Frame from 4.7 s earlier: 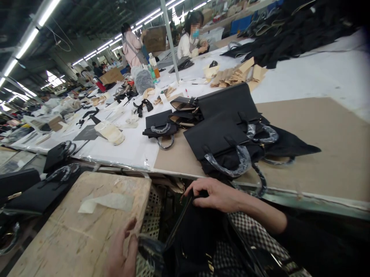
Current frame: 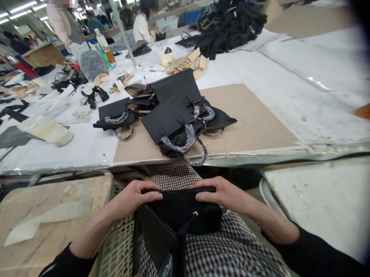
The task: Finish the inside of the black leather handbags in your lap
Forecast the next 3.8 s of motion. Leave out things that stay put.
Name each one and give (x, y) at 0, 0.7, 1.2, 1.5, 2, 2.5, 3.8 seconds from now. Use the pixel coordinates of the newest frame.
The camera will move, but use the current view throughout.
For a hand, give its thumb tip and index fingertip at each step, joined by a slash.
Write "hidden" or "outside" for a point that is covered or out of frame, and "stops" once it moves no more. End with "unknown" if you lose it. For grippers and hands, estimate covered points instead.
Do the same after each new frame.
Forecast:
black leather handbag with plastic-wrapped handles: (176, 227) (175, 230) (181, 230) (179, 231) (175, 223) (176, 228) (172, 239)
left hand: (162, 196)/(164, 195) (164, 200)/(163, 201) (166, 198)/(165, 202) (167, 197)/(166, 203) (156, 195)/(157, 197) (156, 198)/(160, 200) (152, 203)/(137, 214)
right hand: (197, 198)/(189, 193) (195, 202)/(191, 198) (184, 205)/(192, 206) (172, 198)/(182, 201) (199, 196)/(204, 205) (172, 201)/(170, 197) (159, 203)/(172, 207)

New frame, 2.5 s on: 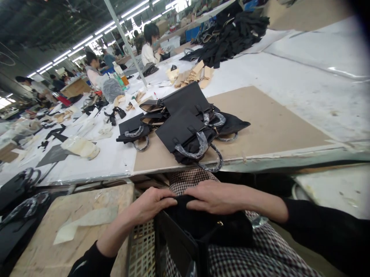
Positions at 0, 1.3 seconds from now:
black leather handbag with plastic-wrapped handles: (198, 232) (195, 243)
left hand: (176, 202)/(180, 205) (173, 207)/(160, 218)
right hand: (192, 206)/(189, 203) (179, 208)/(192, 212)

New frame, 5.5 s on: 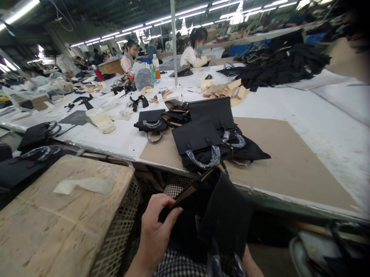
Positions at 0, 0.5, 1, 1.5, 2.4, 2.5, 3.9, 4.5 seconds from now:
black leather handbag with plastic-wrapped handles: (211, 219) (209, 219) (203, 226) (182, 250) (172, 230) (167, 226) (168, 227) (172, 230)
left hand: (177, 209)/(175, 207) (177, 205)/(167, 211) (176, 198)/(174, 210) (186, 205)/(172, 208) (159, 219)/(154, 215) (152, 216)/(152, 211) (159, 196)/(161, 202) (171, 202)/(175, 186)

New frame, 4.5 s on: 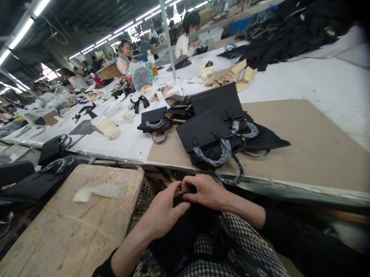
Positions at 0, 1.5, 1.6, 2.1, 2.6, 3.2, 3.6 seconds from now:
black leather handbag with plastic-wrapped handles: (188, 235) (195, 223) (194, 222) (200, 223) (191, 221) (219, 228) (220, 223)
left hand: (183, 206)/(185, 189) (186, 199)/(191, 198) (186, 198)/(191, 199) (193, 191)/(192, 190) (196, 195)/(196, 192) (211, 208)/(218, 201) (212, 202)/(221, 198)
right hand: (188, 196)/(185, 192) (198, 188)/(195, 191) (198, 187)/(196, 191) (199, 186)/(196, 188) (235, 223)/(223, 187) (248, 219)/(225, 198) (244, 217)/(225, 205)

